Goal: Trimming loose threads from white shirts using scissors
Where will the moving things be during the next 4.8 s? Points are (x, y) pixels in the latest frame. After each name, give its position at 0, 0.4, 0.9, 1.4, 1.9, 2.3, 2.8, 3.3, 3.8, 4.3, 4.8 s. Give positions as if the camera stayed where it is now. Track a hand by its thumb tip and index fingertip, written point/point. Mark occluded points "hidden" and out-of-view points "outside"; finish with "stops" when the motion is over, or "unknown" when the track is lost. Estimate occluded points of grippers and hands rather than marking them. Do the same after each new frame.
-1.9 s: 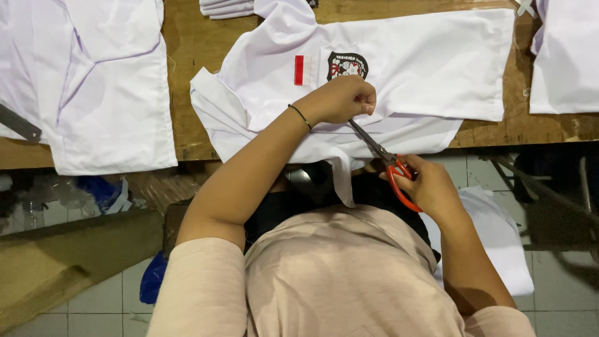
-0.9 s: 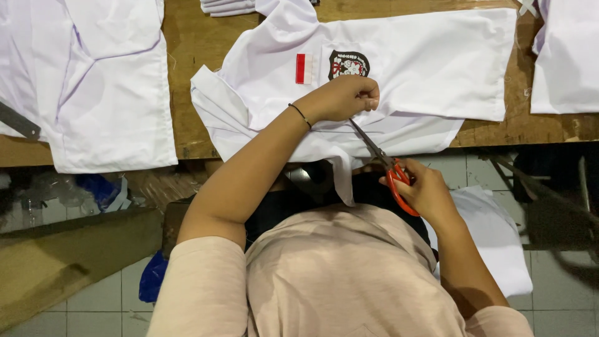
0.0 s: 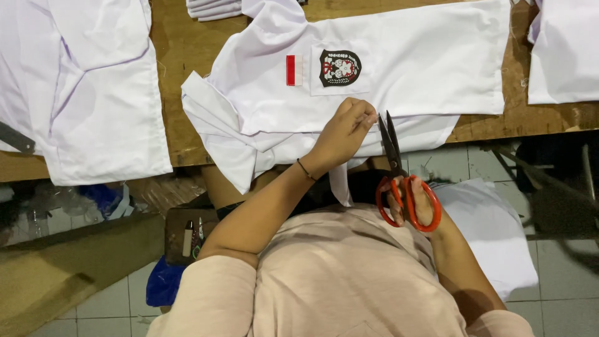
red-handled scissors: (396, 167) (391, 160) (389, 158) (388, 158) (421, 157) (431, 166) (429, 178) (437, 169) (436, 159) (432, 157) (430, 159)
left hand: (371, 118)/(373, 120) (371, 126)/(371, 131) (368, 128)/(371, 133) (368, 128)/(369, 133) (351, 115)/(358, 110) (394, 124)/(398, 112) (400, 120)/(400, 117) (400, 105)/(407, 100) (375, 120)/(418, 112) (405, 115)/(418, 109) (404, 108)/(418, 103)
right hand: (421, 175)/(391, 188) (418, 167)/(377, 178) (418, 163)/(372, 176) (418, 163)/(372, 176) (450, 166)/(399, 172) (443, 176)/(409, 179) (418, 197)/(426, 185) (422, 194)/(448, 186) (422, 184)/(452, 169) (415, 182)/(449, 173) (420, 187)/(446, 164)

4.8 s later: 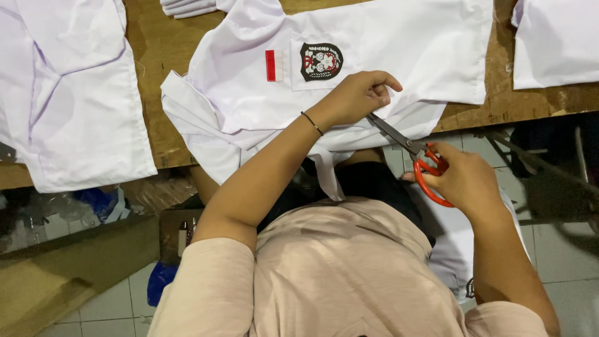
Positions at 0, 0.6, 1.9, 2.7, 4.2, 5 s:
red-handled scissors: (416, 150) (424, 162) (425, 148) (438, 139) (420, 66) (411, 76)
left hand: (386, 99)/(400, 94) (397, 107)/(404, 92) (391, 116)/(399, 118) (317, 88)/(334, 78) (337, 104)/(343, 101) (356, 73)/(352, 70)
right hand: (405, 178)/(431, 154) (453, 170)/(408, 193) (464, 158)/(405, 166) (464, 151)/(410, 161) (411, 92)/(426, 83) (401, 101)/(421, 88)

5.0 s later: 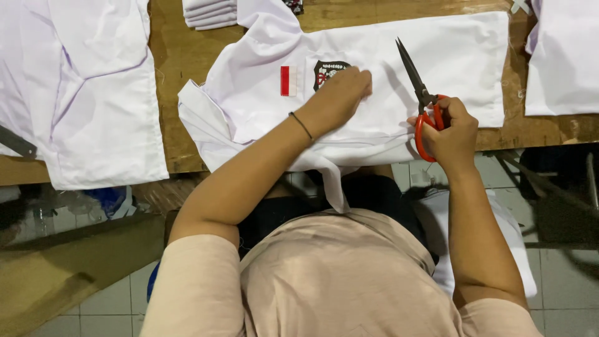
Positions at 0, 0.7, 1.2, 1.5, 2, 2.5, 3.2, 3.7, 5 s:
red-handled scissors: (424, 98) (420, 91) (409, 93) (407, 107) (410, 119) (403, 110) (407, 110) (412, 111) (395, 126)
left hand: (369, 93)/(366, 90) (338, 85)/(339, 81) (340, 100)/(341, 105) (341, 92)/(337, 97) (336, 82)/(336, 86) (339, 87)/(337, 90) (340, 89)/(336, 93) (330, 72)/(329, 79) (298, 106)/(294, 102)
right hand: (413, 122)/(433, 110) (420, 117)/(428, 103) (407, 118)/(416, 103) (417, 130)/(420, 115) (418, 141)/(431, 123) (413, 133)/(425, 101) (420, 131)/(429, 107) (423, 133)/(430, 107) (398, 151)/(408, 130)

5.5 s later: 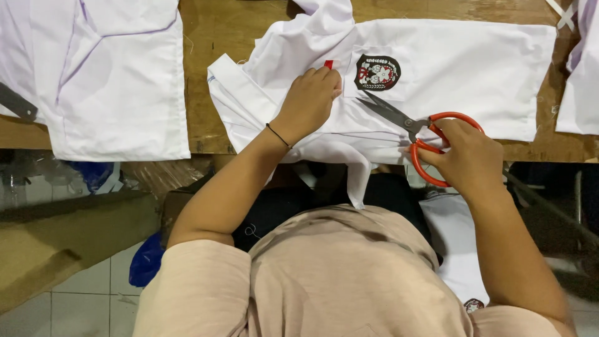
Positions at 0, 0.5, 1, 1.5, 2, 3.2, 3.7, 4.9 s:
red-handled scissors: (413, 126) (396, 119) (399, 118) (374, 144) (360, 144) (394, 135) (403, 126) (465, 119)
left hand: (337, 91)/(334, 92) (328, 89)/(330, 97) (330, 88)/(331, 94) (334, 86)/(333, 92) (328, 90)/(331, 94) (332, 75)/(328, 81) (349, 54)/(342, 47) (348, 43)/(346, 47)
right hand: (416, 149)/(437, 133) (405, 139)/(423, 119) (406, 141)/(426, 121) (384, 143)/(364, 170) (368, 143)/(352, 169) (410, 142)/(374, 161) (415, 133)/(384, 153) (479, 129)/(438, 141)

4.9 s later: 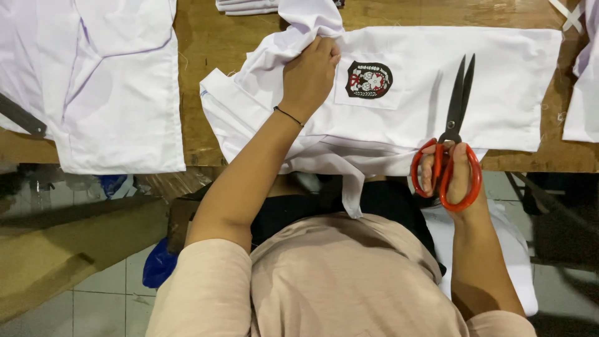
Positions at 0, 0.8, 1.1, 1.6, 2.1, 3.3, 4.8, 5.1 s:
red-handled scissors: (451, 132) (463, 135) (467, 135) (462, 141) (459, 141) (457, 127) stops
left hand: (333, 56)/(331, 60) (382, 1)/(365, 4) (409, 68)/(414, 55) (398, 79)/(400, 81) (399, 63)/(401, 65) (382, 74)/(379, 70) (385, 70)/(381, 69) (391, 63)/(386, 64)
right hand: (465, 143)/(425, 153) (479, 148)/(435, 158) (483, 147)/(438, 158) (479, 153)/(434, 164) (448, 161)/(460, 165) (447, 152)/(466, 139) stops

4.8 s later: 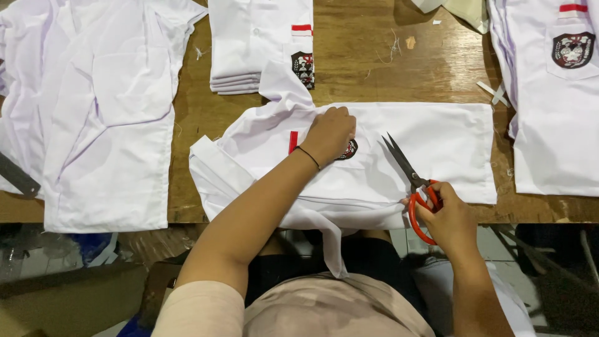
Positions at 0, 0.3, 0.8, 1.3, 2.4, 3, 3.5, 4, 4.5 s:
red-handled scissors: (417, 183) (417, 181) (418, 181) (417, 181) (411, 184) (408, 186) (392, 188) (364, 183) (374, 189)
white shirt with crest and flag patch: (340, 164) (341, 163) (341, 164) (340, 164) (331, 166) (321, 169) (323, 169) (313, 171) (308, 171)
left hand: (351, 137)/(348, 136) (354, 131)/(351, 132) (345, 113)/(343, 117) (360, 140)/(357, 132) (282, 157)/(283, 139) (288, 163)/(284, 157) (287, 156)/(286, 158) (270, 140)/(268, 154) (256, 169)/(263, 159)
right hand: (413, 206)/(428, 193) (414, 207)/(429, 193) (414, 206)/(429, 192) (412, 205)/(429, 193) (408, 208)/(419, 198) (405, 209)/(415, 197) (392, 213)/(400, 198) (367, 209)/(377, 190) (371, 215)/(380, 199)

